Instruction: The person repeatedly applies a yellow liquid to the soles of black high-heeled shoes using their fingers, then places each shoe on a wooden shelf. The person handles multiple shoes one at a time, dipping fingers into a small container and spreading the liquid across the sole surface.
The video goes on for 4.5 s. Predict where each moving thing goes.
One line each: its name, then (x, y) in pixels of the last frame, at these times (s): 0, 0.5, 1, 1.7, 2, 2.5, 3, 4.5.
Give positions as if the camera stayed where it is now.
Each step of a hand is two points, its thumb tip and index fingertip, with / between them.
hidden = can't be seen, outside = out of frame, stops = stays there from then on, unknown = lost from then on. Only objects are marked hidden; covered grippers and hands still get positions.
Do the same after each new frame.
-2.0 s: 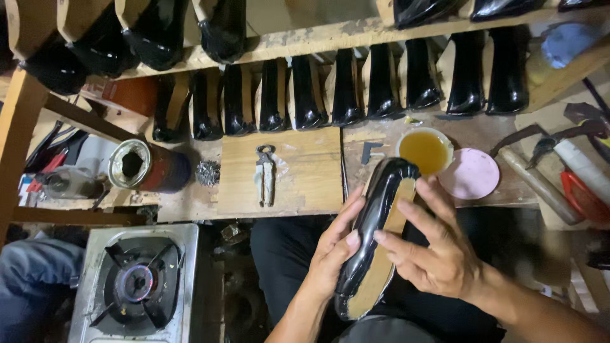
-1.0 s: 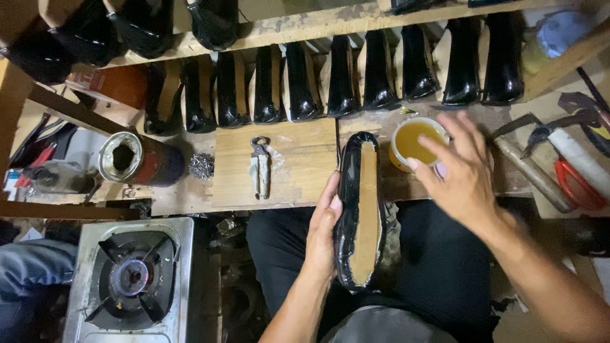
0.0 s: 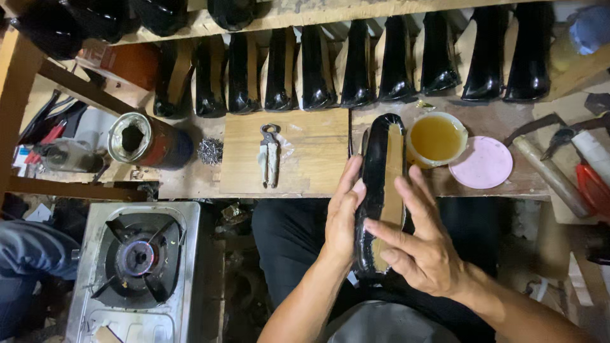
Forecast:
glossy black shoe on wooden last: (382, 193) (377, 201) (377, 226) (376, 227) (378, 228) (375, 227) (374, 228) (368, 208)
left hand: (359, 187)/(361, 158) (354, 193)/(360, 163) (350, 231)/(365, 188) (354, 238)/(364, 194) (357, 238)/(366, 195) (352, 237)/(361, 196) (350, 234)/(362, 194) (332, 216)/(359, 189)
right hand: (386, 256)/(367, 230) (401, 269)/(379, 253) (400, 205)/(403, 158) (407, 198)/(402, 175) (409, 197)/(405, 175) (415, 193)/(413, 168) (403, 198)/(398, 174) (424, 162)/(437, 138)

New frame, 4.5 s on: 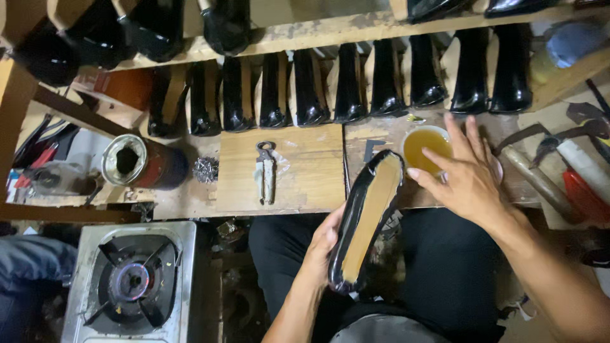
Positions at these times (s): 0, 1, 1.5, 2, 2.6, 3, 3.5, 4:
glossy black shoe on wooden last: (366, 221) (365, 205) (368, 218) (367, 227) (350, 221) (359, 233) (359, 228) (350, 222)
left hand: (330, 231)/(356, 202) (326, 221)/(348, 186) (332, 234)/(353, 197) (332, 252)/(350, 208) (312, 242)/(336, 201) (318, 252)/(348, 210) (321, 245)/(347, 206) (312, 239)/(339, 203)
right hand: (418, 173)/(429, 150) (432, 174)/(434, 175) (374, 255)/(358, 235) (404, 196)/(401, 164) (412, 176)/(425, 147) (430, 185)/(426, 174) (402, 212)/(393, 199) (420, 174)/(426, 166)

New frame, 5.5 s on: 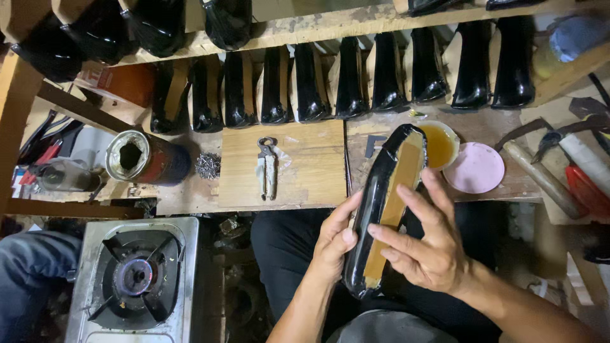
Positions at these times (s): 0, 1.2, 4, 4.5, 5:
glossy black shoe on wooden last: (384, 210) (384, 215) outside outside outside
glossy black shoe on wooden last: (227, 22) (227, 22) (227, 22) (227, 22) outside
left hand: (351, 232)/(363, 192) (319, 236)/(346, 219) (319, 32)/(327, 44) outside (179, 33)/(204, 18)
right hand: (383, 252)/(374, 232) (448, 180)/(450, 125) unknown

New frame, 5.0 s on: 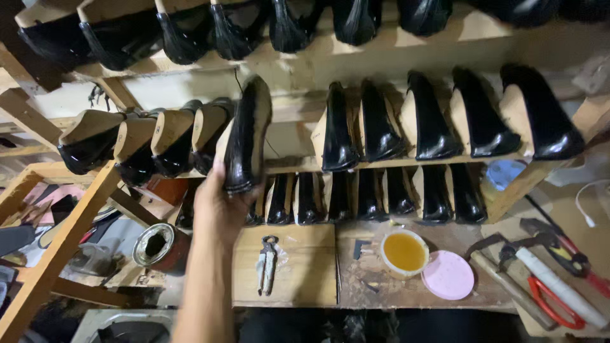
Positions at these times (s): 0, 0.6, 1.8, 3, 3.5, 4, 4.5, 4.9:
glossy black shoe on wooden last: (244, 138) (332, 338) (364, 332) outside outside (355, 324) (342, 307) (358, 295)
left hand: (219, 161)/(236, 152) (304, 332)/(329, 308) (341, 297)/(367, 282) (354, 325)/(366, 296) (351, 316)/(366, 292) (328, 290)/(353, 292) (313, 291)/(335, 274) (333, 283)/(348, 263)
right hand: outside/(369, 335) (393, 277)/(401, 248) outside/(371, 305) (390, 322)/(377, 300) (380, 339)/(367, 319) outside/(368, 332) (408, 279)/(416, 269) outside

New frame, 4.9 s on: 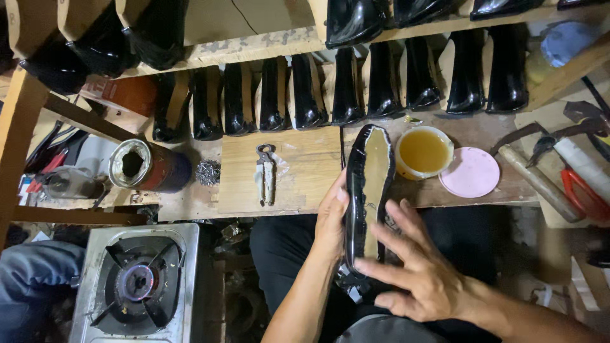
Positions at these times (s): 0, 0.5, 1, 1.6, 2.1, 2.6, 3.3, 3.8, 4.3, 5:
glossy black shoe on wooden last: (368, 198) (377, 203) (374, 206) (369, 205) (364, 207) (348, 222) (367, 235) (373, 241) stops
left hand: (341, 190)/(356, 166) (355, 189)/(367, 168) (354, 187)/(367, 168) (344, 183)/(369, 176) (339, 190)/(351, 167) (324, 224)/(330, 176) (342, 230)/(358, 190) (356, 234)/(367, 195) (361, 244)/(367, 200) (359, 233)/(367, 193)
right hand: (379, 300)/(360, 263) (386, 273)/(367, 252) (383, 287)/(366, 271) (380, 286)/(366, 263) (383, 283)/(366, 258) (412, 168)/(424, 138) (426, 184)/(426, 189) (382, 226)/(371, 206) (405, 208)/(393, 190) (377, 254)/(365, 238)

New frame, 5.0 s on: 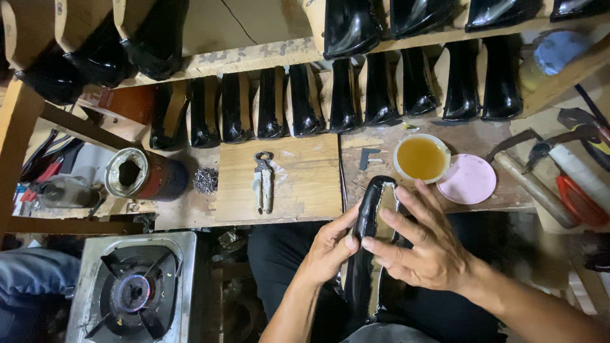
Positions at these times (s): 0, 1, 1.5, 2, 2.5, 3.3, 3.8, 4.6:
glossy black shoe on wooden last: (371, 250) (324, 228) (343, 221) (361, 203) (366, 208) (369, 213) (365, 211) (358, 208)
left hand: (358, 241)/(366, 200) (289, 205)/(314, 184) (304, 221)/(331, 195) (332, 208)/(344, 181) (340, 210)/(349, 183) (340, 203)/(357, 185) (338, 199)/(355, 183) (338, 207)/(340, 177)
right hand: (376, 262)/(365, 247) (414, 238)/(395, 197) (411, 188)/(421, 165) (380, 280)/(366, 253) (372, 284)/(354, 261) (367, 291)/(350, 269) (364, 282)/(346, 260) (373, 295)/(357, 274)

